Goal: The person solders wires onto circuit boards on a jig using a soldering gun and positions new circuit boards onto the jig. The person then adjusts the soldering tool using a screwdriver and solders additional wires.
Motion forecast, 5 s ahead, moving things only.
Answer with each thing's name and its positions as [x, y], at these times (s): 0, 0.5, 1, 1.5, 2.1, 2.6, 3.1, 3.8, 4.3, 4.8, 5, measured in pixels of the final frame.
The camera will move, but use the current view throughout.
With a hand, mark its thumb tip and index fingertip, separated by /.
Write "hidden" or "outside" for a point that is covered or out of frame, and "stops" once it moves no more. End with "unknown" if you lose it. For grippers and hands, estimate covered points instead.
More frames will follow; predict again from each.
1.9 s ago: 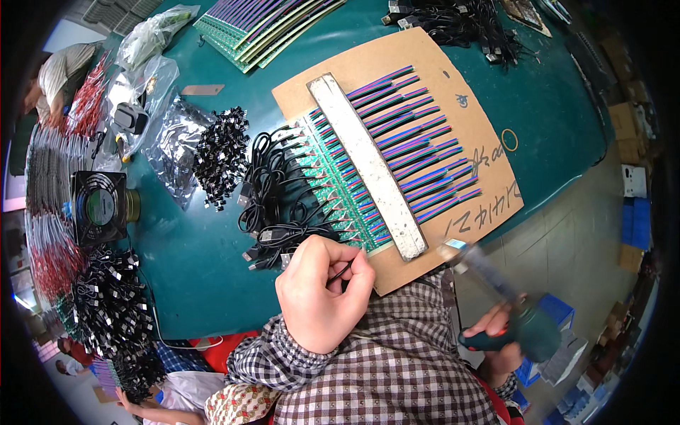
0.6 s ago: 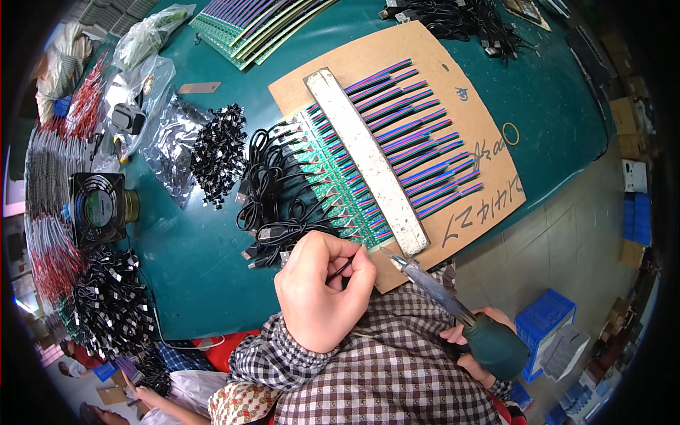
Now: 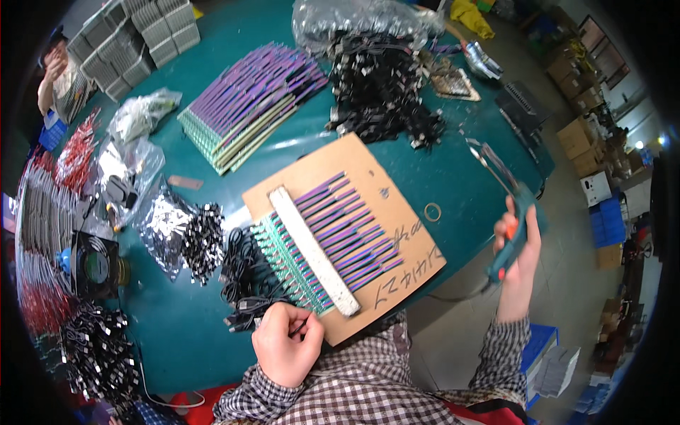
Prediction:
green soldering gun: [523, 204] [495, 115] stops
white metal weight bar: [312, 253] [312, 253] [312, 253] [335, 179] [351, 192] stops
green circuit board with ribbon wires and black USB cables: [287, 266] [291, 264] [291, 264] [289, 281] [257, 239] [261, 202] [263, 185] [269, 177] [265, 169] stops
left hand: [312, 317]/[302, 322] [315, 316]/[307, 319] [315, 346]/[307, 307] [282, 330]/[292, 314] [244, 257]/[241, 242] [229, 218]/[229, 201] [233, 172]/[222, 170] [244, 173]/[224, 164] [229, 168]/[208, 168] [245, 180]/[227, 174] [243, 185]/[224, 170]
right hand: [532, 207]/[509, 197] [500, 102]/[492, 106] [380, 215]/[385, 180] [366, 194]/[362, 169] [331, 254]/[316, 245] [284, 179]/[277, 166] [257, 165]/[263, 145] [265, 158]/[263, 131] [258, 159]/[264, 126] [272, 158]/[278, 132] [273, 162]/[277, 135]

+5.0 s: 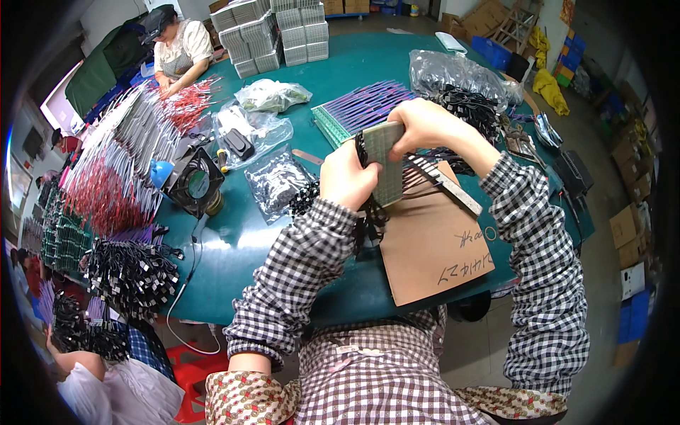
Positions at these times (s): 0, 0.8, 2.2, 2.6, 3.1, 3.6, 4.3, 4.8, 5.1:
green circuit board with ribbon wires and black USB cables: [385, 163] [389, 154] [297, 218] [373, 230] [379, 192] [215, 239] [116, 250] [109, 241] [116, 242]
green circuit board with ribbon wires: hidden hidden [417, 236] [408, 262] stops
left hand: [372, 165]/[360, 151] [376, 166]/[363, 146] [301, 216]/[287, 211] [379, 251]/[366, 224] [320, 237]/[286, 211] [175, 262]/[186, 253] [98, 252]/[92, 259] [87, 234]/[84, 242] [107, 235]/[90, 229]
right hand: [399, 155]/[404, 140] [411, 152]/[416, 137] [461, 247]/[447, 230] [469, 340]/[439, 240] [438, 198]/[390, 208] [379, 211]/[357, 216] [363, 230]/[357, 231] [388, 249]/[377, 245] [403, 247]/[395, 244]

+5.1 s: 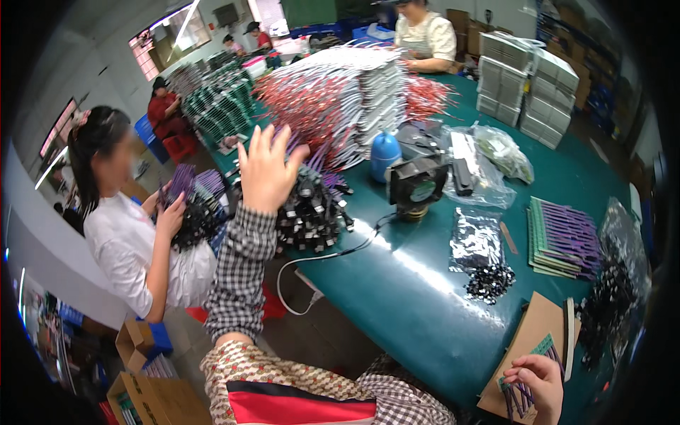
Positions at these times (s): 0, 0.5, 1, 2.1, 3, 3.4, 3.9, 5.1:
white metal weight bar: [569, 338] [569, 338] [569, 338] [569, 338] [569, 338] [570, 335] [569, 351] [520, 354]
green circuit board with ribbon wires: [540, 351] [527, 360] [519, 357] [504, 355] [499, 352] [504, 354] stops
left hand: [300, 155]/[282, 134] [412, 278]/[416, 269] [498, 376]/[506, 342] [506, 353]/[495, 356] [496, 339]/[490, 342] [507, 341]/[499, 344] stops
right hand: [523, 370]/[518, 362] [520, 392]/[544, 368] [503, 397]/[523, 372] [502, 372]/[520, 346] [507, 368]/[522, 346] [567, 355]/[586, 337] [562, 360]/[574, 356] [512, 358]/[527, 360]

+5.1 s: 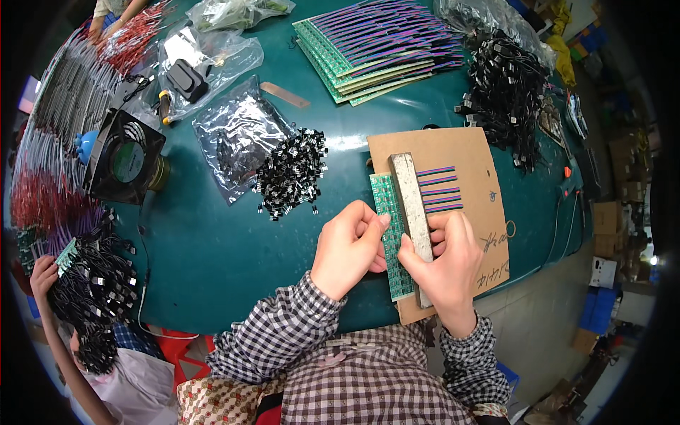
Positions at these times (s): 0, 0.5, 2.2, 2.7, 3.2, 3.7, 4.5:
green soldering gun: [575, 172] [575, 172] hidden [498, 268] [485, 266] [528, 240] [524, 242]
left hand: [385, 218]/[378, 231] [384, 217]/[377, 229] [380, 234]/[368, 229] [389, 224]/[391, 209] [373, 210]/[388, 215] [302, 176]/[304, 163] [301, 148]/[306, 144]
right hand: [406, 239]/[431, 231] [404, 236]/[430, 229] [639, 281]/[638, 256] [491, 287]/[470, 276] [474, 289]/[456, 278] [526, 260]/[507, 252] [521, 258]/[500, 250]

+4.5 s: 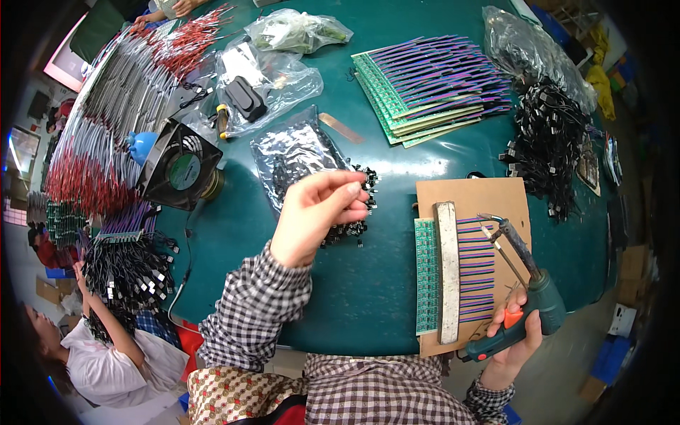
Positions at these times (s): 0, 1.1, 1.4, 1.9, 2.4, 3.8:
green soldering gun: [543, 294] [512, 280] [517, 258] [532, 300] [513, 309] [497, 301]
small black pinned component: [362, 186] [452, 308] [429, 302] [415, 236] stops
left hand: [355, 187]/[359, 182] [440, 312]/[446, 302] [421, 290]/[424, 284] [411, 229]/[409, 234] stops
right hand: [538, 309]/[521, 299] [455, 313]/[474, 283] [488, 293]/[487, 268] [522, 331]/[506, 306] [495, 339]/[485, 321] [471, 333]/[474, 314]

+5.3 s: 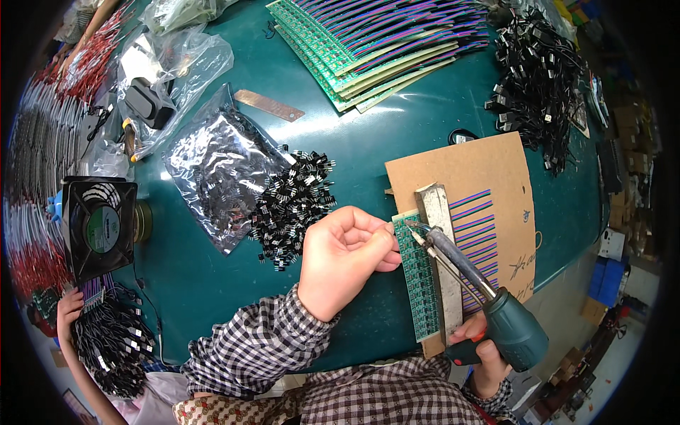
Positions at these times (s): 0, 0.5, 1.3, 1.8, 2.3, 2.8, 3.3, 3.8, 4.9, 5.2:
green soldering gun: [510, 321] [507, 319] [522, 314] [553, 290] [573, 268] [573, 271] [577, 262] [585, 278] [598, 246] [607, 240]
yellow and black screwdriver: [129, 138] [129, 138] [129, 138] [129, 138] [129, 138] [129, 138] [116, 124] [105, 112] [576, 274] [576, 289]
right hand: [483, 343]/[474, 323] [478, 342]/[472, 319] [503, 339]/[483, 321] [562, 305]/[538, 295] [573, 278]/[559, 266] [573, 279]/[560, 268] [577, 271]/[564, 261] [587, 288]/[575, 270] [577, 266]/[566, 261] [585, 284]/[581, 271]

